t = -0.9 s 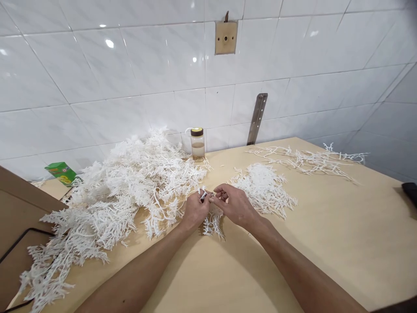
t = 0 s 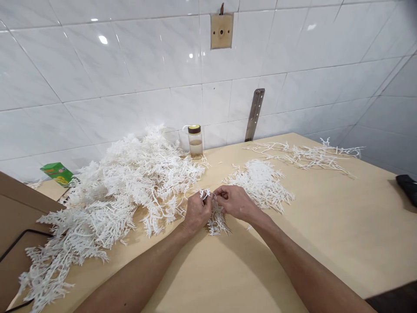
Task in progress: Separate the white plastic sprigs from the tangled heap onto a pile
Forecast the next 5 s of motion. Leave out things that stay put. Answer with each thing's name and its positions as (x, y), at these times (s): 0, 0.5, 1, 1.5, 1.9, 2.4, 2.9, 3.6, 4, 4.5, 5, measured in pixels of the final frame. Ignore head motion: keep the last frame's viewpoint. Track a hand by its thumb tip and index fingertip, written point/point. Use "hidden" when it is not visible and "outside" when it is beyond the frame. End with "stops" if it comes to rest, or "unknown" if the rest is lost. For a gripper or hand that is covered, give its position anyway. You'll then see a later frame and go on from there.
left hand: (211, 194)/(208, 205) (211, 195)/(211, 203) (211, 194)/(212, 198) (208, 191)/(208, 197) (210, 192)/(211, 198) (210, 193)/(210, 201) (206, 191)/(207, 194) (206, 187)/(206, 192) (208, 188)/(209, 192) (209, 188)/(210, 193) (211, 193)/(212, 194)
right hand: (217, 197)/(213, 200) (218, 193)/(215, 197) (241, 178)/(239, 179) (214, 196)/(212, 193) (214, 195)/(214, 197) (216, 193)/(215, 197) (230, 187)/(230, 189) (211, 196)/(207, 192) (214, 193)/(211, 194) (214, 192)/(214, 196) (215, 193)/(214, 199)

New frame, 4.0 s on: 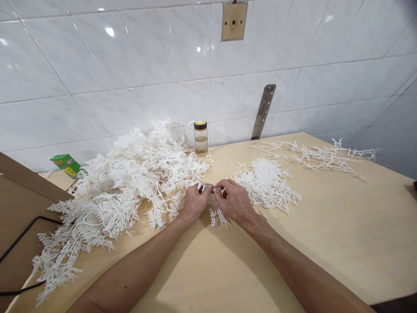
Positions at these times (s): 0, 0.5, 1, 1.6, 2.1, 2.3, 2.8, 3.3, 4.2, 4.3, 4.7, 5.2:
left hand: (213, 185)/(214, 189) (214, 185)/(214, 190) (216, 190)/(216, 191) (212, 186)/(213, 189) (211, 190)/(213, 194) (215, 195)/(218, 198) (214, 189)/(213, 192) (214, 194)/(216, 196) (215, 187)/(212, 192) (215, 188)/(213, 193) (218, 189)/(216, 190) (213, 179)/(216, 184)
right hand: (218, 190)/(216, 191) (218, 189)/(218, 193) (220, 190)/(218, 196) (218, 188)/(216, 191) (219, 193)/(218, 197) (225, 190)/(223, 193) (227, 183)/(227, 187) (222, 195)/(218, 200) (218, 192)/(216, 190) (220, 190)/(218, 192) (234, 183)/(232, 186) (218, 184)/(218, 193)

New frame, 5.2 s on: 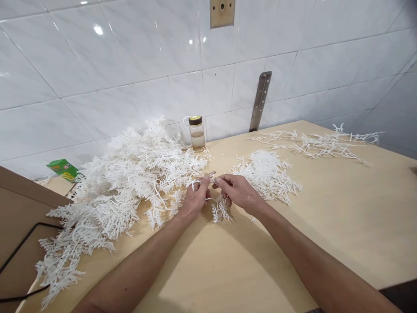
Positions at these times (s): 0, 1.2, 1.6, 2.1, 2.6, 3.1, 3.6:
white plastic branch with sprigs: (219, 204) (219, 208) (215, 215) stops
left hand: (210, 175)/(214, 180) (220, 185)/(209, 193) (219, 183)/(208, 195) (216, 180)/(211, 193) (223, 184)/(215, 195) (218, 183)/(214, 188) (218, 182)/(215, 190)
right hand: (216, 180)/(216, 189) (223, 181)/(220, 183) (242, 170)/(241, 168) (219, 184)/(219, 186) (224, 181)/(223, 185) (221, 184)/(221, 184) (220, 189)/(220, 189)

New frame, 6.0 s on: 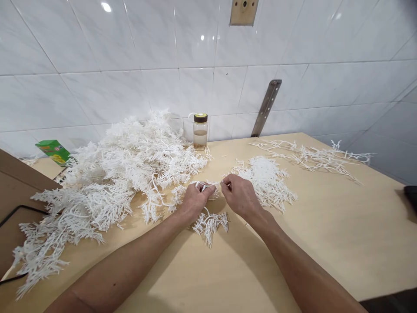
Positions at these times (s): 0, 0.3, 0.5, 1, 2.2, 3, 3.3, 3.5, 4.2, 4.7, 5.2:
white plastic branch with sprigs: (210, 217) (209, 217) (209, 216) (211, 218) (211, 216) (206, 209) (206, 209) (206, 210) (209, 214) (206, 207) (213, 216)
right hand: (225, 183)/(225, 187) (246, 173)/(246, 168) (228, 176)/(227, 179) (219, 184)/(220, 187) (212, 186)/(216, 191) (226, 176)/(228, 179) (229, 173)/(227, 177) (235, 173)/(235, 169) (213, 188)/(212, 194) (242, 173)/(242, 169) (227, 175)/(223, 186)

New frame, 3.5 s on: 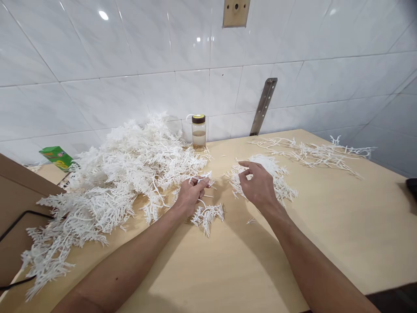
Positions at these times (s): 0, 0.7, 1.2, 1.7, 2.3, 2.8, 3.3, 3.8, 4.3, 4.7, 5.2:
white plastic branch with sprigs: (207, 210) (210, 214) (206, 207) (214, 216) (227, 233) (230, 237) (196, 204) (197, 203) (196, 198) (197, 205) (203, 199)
left hand: (211, 178)/(208, 186) (214, 181)/(207, 188) (210, 178)/(208, 187) (225, 198)/(223, 200) (234, 222)/(234, 228) (234, 227)/(232, 229) (214, 189)/(210, 191) (212, 179)/(206, 185) (199, 163)/(200, 171) (198, 162)/(203, 167) (201, 164)/(202, 170)
right hand: (234, 173)/(235, 168) (213, 188)/(213, 194) (241, 172)/(241, 168) (226, 175)/(223, 186) (221, 187)/(223, 196) (219, 180)/(218, 184) (217, 188)/(218, 195) (236, 182)/(235, 187) (229, 182)/(227, 182) (205, 203)/(203, 205) (215, 191)/(217, 198)

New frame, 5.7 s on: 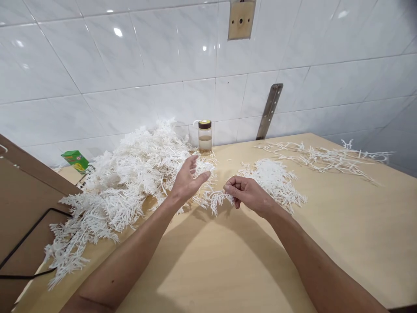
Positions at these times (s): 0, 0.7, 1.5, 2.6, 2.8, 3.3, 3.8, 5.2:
white plastic branch with sprigs: (214, 197) (221, 195) (219, 190) (218, 191) (217, 191) (219, 194) (218, 194) (221, 197)
left hand: (211, 173)/(202, 158) (218, 192)/(217, 192) (215, 186)/(216, 191) (218, 183)/(215, 190) (217, 183)/(214, 190) (218, 186)/(216, 194) (217, 185)/(214, 191) (221, 188)/(216, 195)

